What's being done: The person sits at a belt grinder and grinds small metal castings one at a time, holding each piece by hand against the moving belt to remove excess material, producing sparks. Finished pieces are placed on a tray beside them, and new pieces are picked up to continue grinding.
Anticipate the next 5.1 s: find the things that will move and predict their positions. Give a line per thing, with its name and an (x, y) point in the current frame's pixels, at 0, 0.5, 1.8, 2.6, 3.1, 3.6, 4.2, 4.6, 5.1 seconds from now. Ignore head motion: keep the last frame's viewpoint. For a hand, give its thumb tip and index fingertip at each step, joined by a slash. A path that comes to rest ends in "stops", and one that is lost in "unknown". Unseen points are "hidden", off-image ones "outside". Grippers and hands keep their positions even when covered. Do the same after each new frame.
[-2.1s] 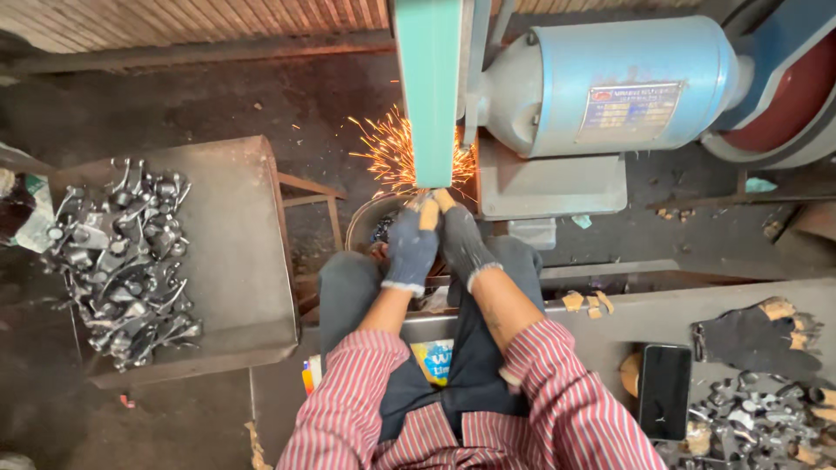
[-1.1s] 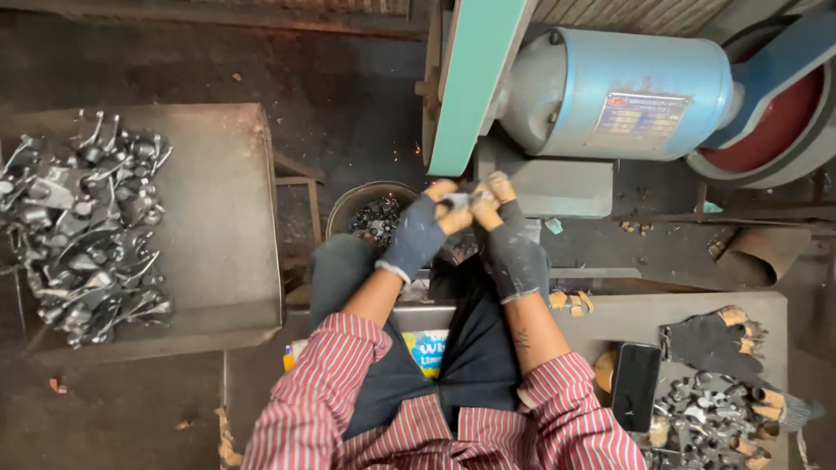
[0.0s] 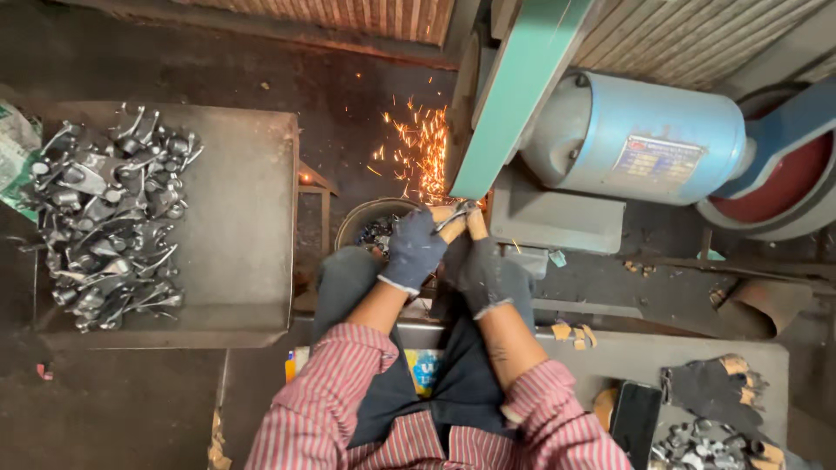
forked metal casting: (456, 213) (453, 204) (479, 215) (461, 212) (466, 249) (468, 257) (456, 228) (460, 247) (456, 213)
left hand: (463, 223)/(456, 211) (449, 209)/(445, 199) (475, 230)/(474, 226) (463, 221)/(474, 210) (450, 273)/(457, 231) (474, 284)/(477, 247) (462, 237)/(470, 222) (462, 271)/(470, 235) (458, 211)/(452, 207)
right hand: (472, 210)/(453, 211) (454, 206)/(452, 206) (479, 244)/(488, 220) (453, 225)/(451, 213) (453, 271)/(466, 230) (471, 285)/(477, 244) (465, 213)/(457, 213) (473, 243)/(458, 230) (460, 205)/(451, 211)

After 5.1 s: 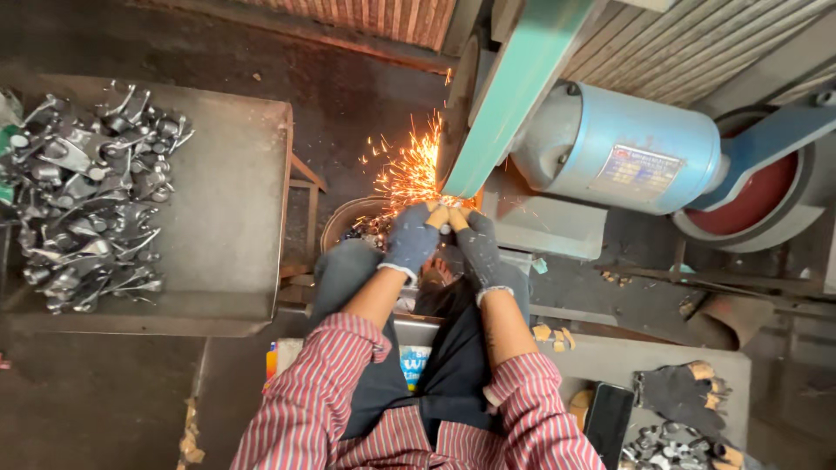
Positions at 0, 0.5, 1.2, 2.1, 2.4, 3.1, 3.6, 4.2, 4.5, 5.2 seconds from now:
forked metal casting: (445, 213) (483, 198) hidden hidden hidden hidden hidden hidden hidden hidden
forked metal casting: hidden hidden hidden (405, 257) (420, 279) (439, 208) (457, 208) (462, 223) (446, 208) (455, 210)
left hand: (447, 211)/(441, 208) (487, 211)/(484, 212) (420, 334)/(425, 321) (389, 280)/(384, 246) (421, 292)/(426, 289) (435, 216)/(439, 216) (451, 211)/(450, 209) (448, 241)/(454, 230) (442, 221)/(440, 215) (441, 219)/(457, 223)
right hand: (449, 206)/(441, 211) (492, 190)/(474, 193) (335, 343)/(319, 299) (401, 268)/(403, 246) (450, 281)/(436, 258) (449, 217)/(440, 217) (464, 210)/(453, 209) (458, 227)/(455, 216) (446, 211)/(441, 215) (449, 214)/(446, 214)

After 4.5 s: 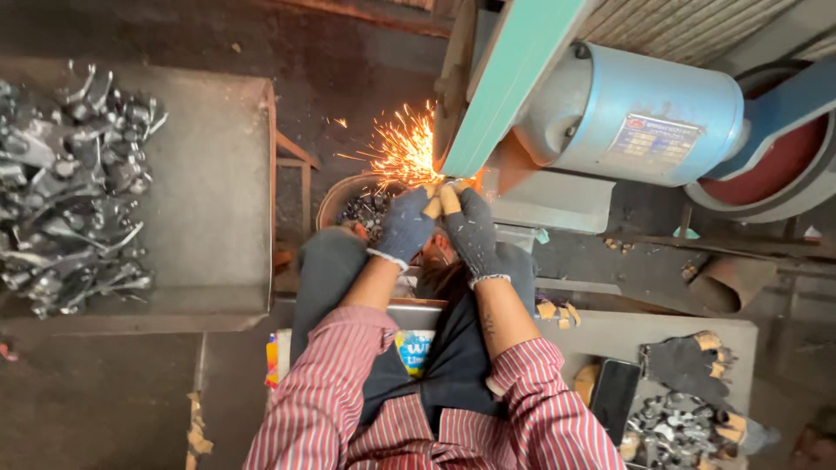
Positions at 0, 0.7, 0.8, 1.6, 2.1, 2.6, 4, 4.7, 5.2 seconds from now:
forked metal casting: (445, 184) (455, 185) (448, 184) (466, 186) (474, 197) (454, 199) (445, 194) (448, 222) (431, 198)
left hand: (442, 198)/(440, 191) (441, 196)/(458, 200) (436, 193)/(452, 192) (460, 187)/(459, 185) (467, 207)/(464, 202) (459, 225)/(469, 202) (458, 199)/(467, 192) (452, 246)/(463, 205) (433, 190)/(428, 180)
right hand: (446, 187)/(441, 191) (449, 191)/(446, 191) (442, 184)/(437, 187) (475, 183)/(465, 182) (472, 217)/(472, 203) (449, 225)/(447, 194) (433, 216)/(430, 197) (433, 227)/(445, 184) (436, 182)/(426, 187)

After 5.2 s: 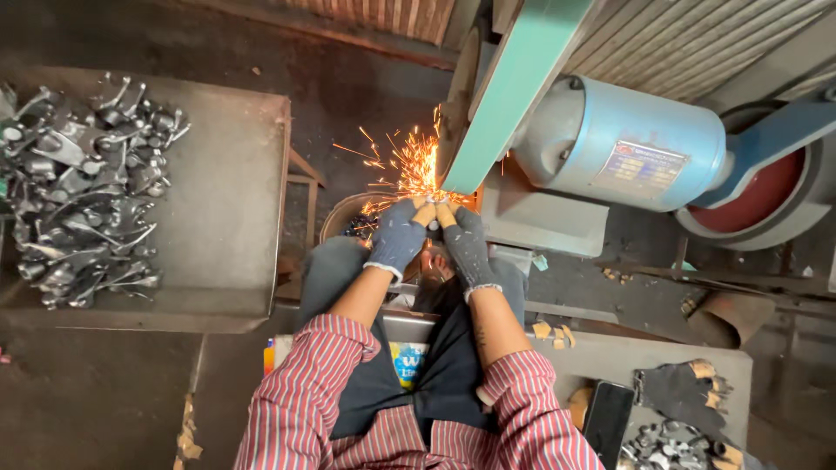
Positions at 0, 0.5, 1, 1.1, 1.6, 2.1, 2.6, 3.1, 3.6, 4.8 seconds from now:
forked metal casting: (434, 215) (484, 197) hidden hidden hidden hidden hidden hidden hidden hidden
forked metal casting: hidden hidden hidden hidden (412, 263) (433, 201) (451, 204) (469, 211) (438, 200) (439, 203)
left hand: (435, 208)/(431, 199) (481, 225)/(484, 214) (152, 224)/(145, 217) (138, 216)/(136, 199) (416, 273)/(412, 262) (427, 209)/(427, 198) (448, 208)/(452, 205) (468, 231)/(466, 218) (432, 214)/(436, 203) (436, 204)/(438, 197)
right hand: (439, 200)/(429, 205) (494, 194)/(475, 200) (437, 249)/(442, 238) (387, 273)/(396, 255) (426, 265)/(425, 247) (437, 195)/(417, 197) (458, 208)/(446, 211) (484, 216)/(486, 202) (437, 205)/(430, 204) (444, 205)/(440, 206)

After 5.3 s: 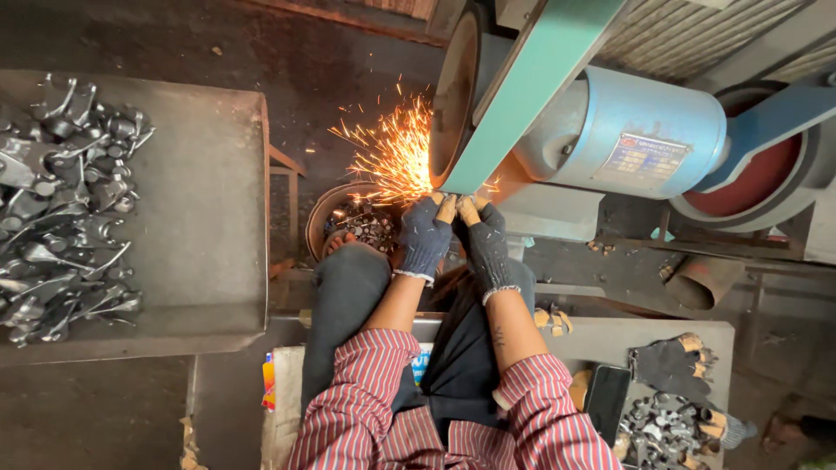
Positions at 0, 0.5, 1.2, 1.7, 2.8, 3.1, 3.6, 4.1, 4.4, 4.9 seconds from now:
forked metal casting: (456, 197) (469, 205) (442, 214) (447, 226) (434, 214) (439, 216) (424, 202) (478, 195) (472, 202) hidden
left hand: (451, 198)/(450, 200) (464, 212)/(461, 208) (448, 213)/(457, 205) (449, 249)/(455, 217) (439, 221)/(446, 210) (446, 234)/(455, 206) (426, 202)/(427, 194) (480, 216)/(482, 211) (438, 230)/(427, 204) (140, 223)/(118, 195)
right hand: (465, 197)/(456, 196) (464, 234)/(477, 211) (431, 219)/(427, 195) (443, 232)/(445, 200) (431, 216)/(426, 204) (430, 215)/(435, 202) (433, 202)/(426, 203) (492, 187)/(470, 198) (488, 200)/(485, 188) (379, 295)/(383, 271)

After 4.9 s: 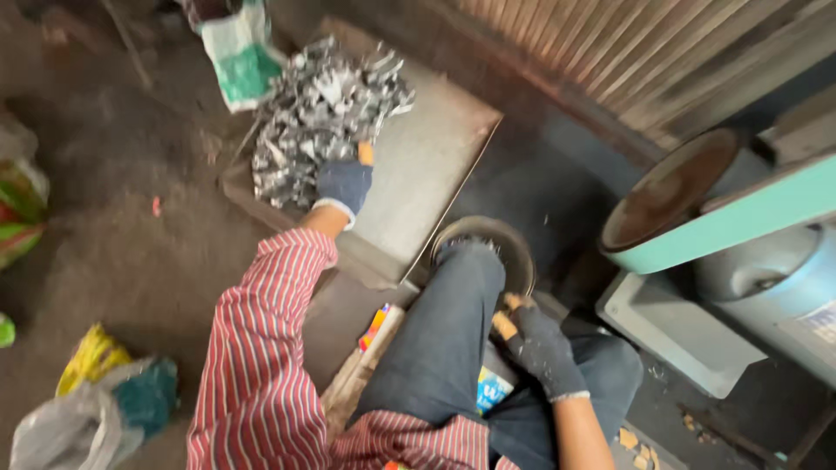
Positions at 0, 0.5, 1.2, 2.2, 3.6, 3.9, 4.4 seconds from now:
forked metal casting: hidden hidden (507, 274) (585, 267) (593, 269) stops
left hand: (359, 166)/(358, 141) (348, 184)/(350, 174) (508, 281)/(502, 258) (580, 268)/(579, 267) (590, 274)/(588, 274) (586, 281)/(580, 268) (580, 273)/(591, 275)
right hand: (499, 319)/(509, 303) (495, 347)/(508, 322) (500, 313)/(539, 292) (586, 278)/(582, 276) (598, 270)/(587, 270) (613, 270)/(590, 259) (595, 267)/(588, 270)

